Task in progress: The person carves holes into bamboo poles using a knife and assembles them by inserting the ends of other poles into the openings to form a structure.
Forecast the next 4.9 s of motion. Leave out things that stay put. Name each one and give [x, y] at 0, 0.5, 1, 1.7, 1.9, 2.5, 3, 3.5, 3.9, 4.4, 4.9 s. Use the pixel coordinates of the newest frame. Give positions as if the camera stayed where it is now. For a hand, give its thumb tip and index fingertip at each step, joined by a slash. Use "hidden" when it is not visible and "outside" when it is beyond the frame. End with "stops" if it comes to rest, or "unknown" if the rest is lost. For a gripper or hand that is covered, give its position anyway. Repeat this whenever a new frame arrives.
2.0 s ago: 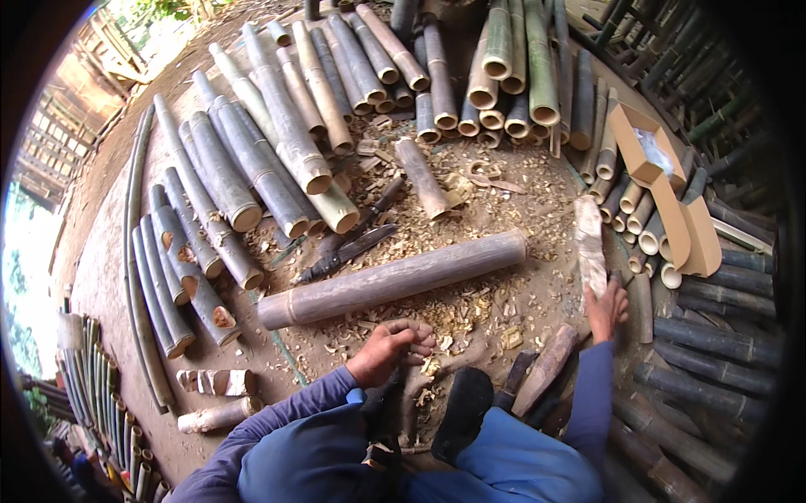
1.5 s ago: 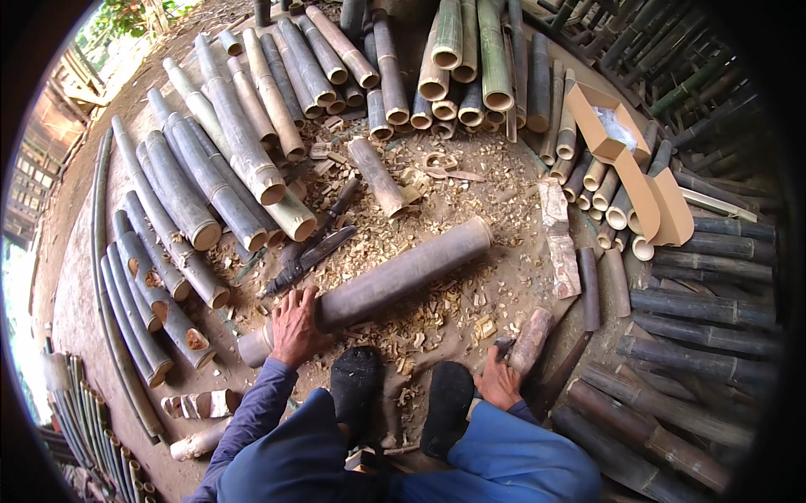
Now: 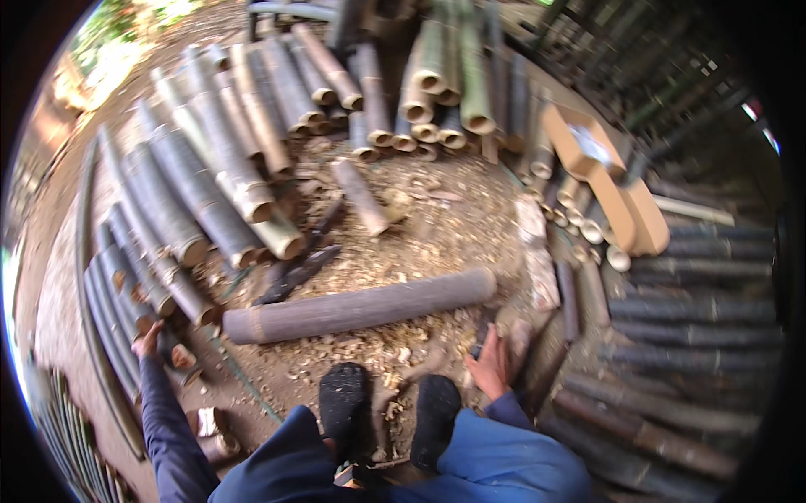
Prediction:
dark bamboo pole with carved holes: [142, 317] [134, 316] [284, 361] [342, 355] [341, 356] [357, 347] [365, 348] [361, 352] [361, 352] [361, 354] [363, 348]
carving knife with wooden handle: [480, 342] [479, 344] [479, 344] [479, 344] [479, 344] [479, 344] [479, 344] [479, 344] [469, 355] [459, 353] [470, 342]
left hand: [159, 321]/[147, 324] [145, 331]/[151, 326] [314, 381]/[313, 373] [220, 331]/[219, 326] [225, 327]/[231, 330] [242, 357]/[234, 347] [257, 347]/[253, 336] [241, 324]/[244, 319] [248, 330]/[251, 326] [268, 364]/[243, 343] [267, 354]/[238, 339]
right hand: [468, 356]/[491, 325] [464, 361]/[485, 329] [398, 409]/[393, 354] [448, 330]/[440, 332] [446, 334]/[440, 333] [478, 300]/[482, 292] [507, 299]/[514, 283] [471, 349]/[490, 333] [480, 353]/[490, 345] [474, 344]/[476, 336] [470, 326]/[476, 328]

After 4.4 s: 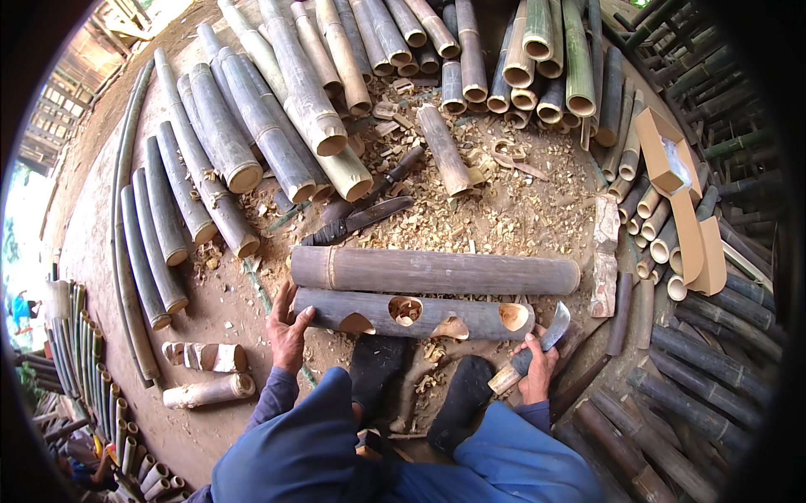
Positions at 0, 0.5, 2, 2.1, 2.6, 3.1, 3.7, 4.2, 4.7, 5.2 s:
carving knife with wooden handle: [531, 351] [545, 341] [422, 346] [420, 347] [415, 357] [376, 344] [378, 347] [574, 345] [586, 337] [589, 341]
left hand: [312, 308]/[289, 281] [313, 298]/[285, 276] [373, 332]/[380, 251] [372, 331]/[380, 251] [373, 328]/[381, 249] [374, 328]/[377, 248] [376, 327]/[378, 249] [413, 339]/[434, 256] [418, 335]/[440, 255] [419, 335]/[440, 254]
right hand: [529, 335]/[532, 327] [530, 316]/[534, 319] [435, 338]/[439, 331] [435, 336]/[438, 331] [433, 333]/[439, 332] [406, 334]/[413, 331] [409, 329]/[417, 332] [542, 332]/[535, 331] [524, 332]/[526, 332] [524, 328]/[528, 332]

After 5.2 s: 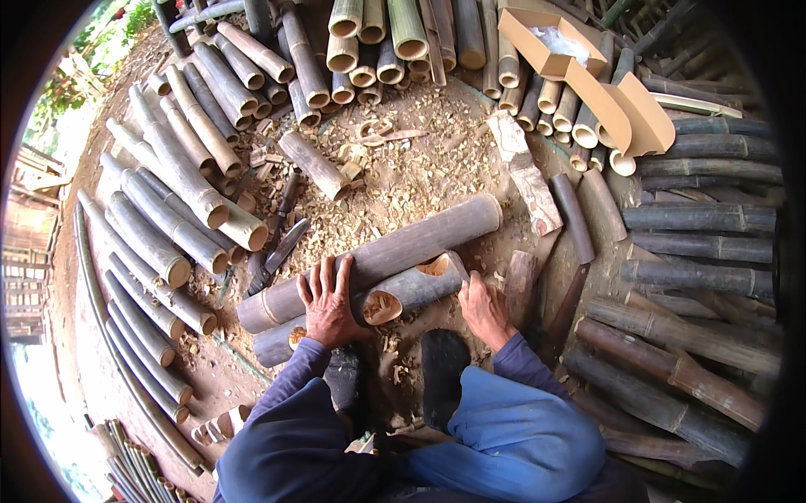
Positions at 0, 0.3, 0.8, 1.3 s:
carving knife with wooden handle: [467, 283] [457, 296] [439, 289] [437, 290]
right hand: [463, 284]/[471, 285] [453, 300]/[459, 301] [434, 297]/[444, 300] [433, 297]/[443, 299]

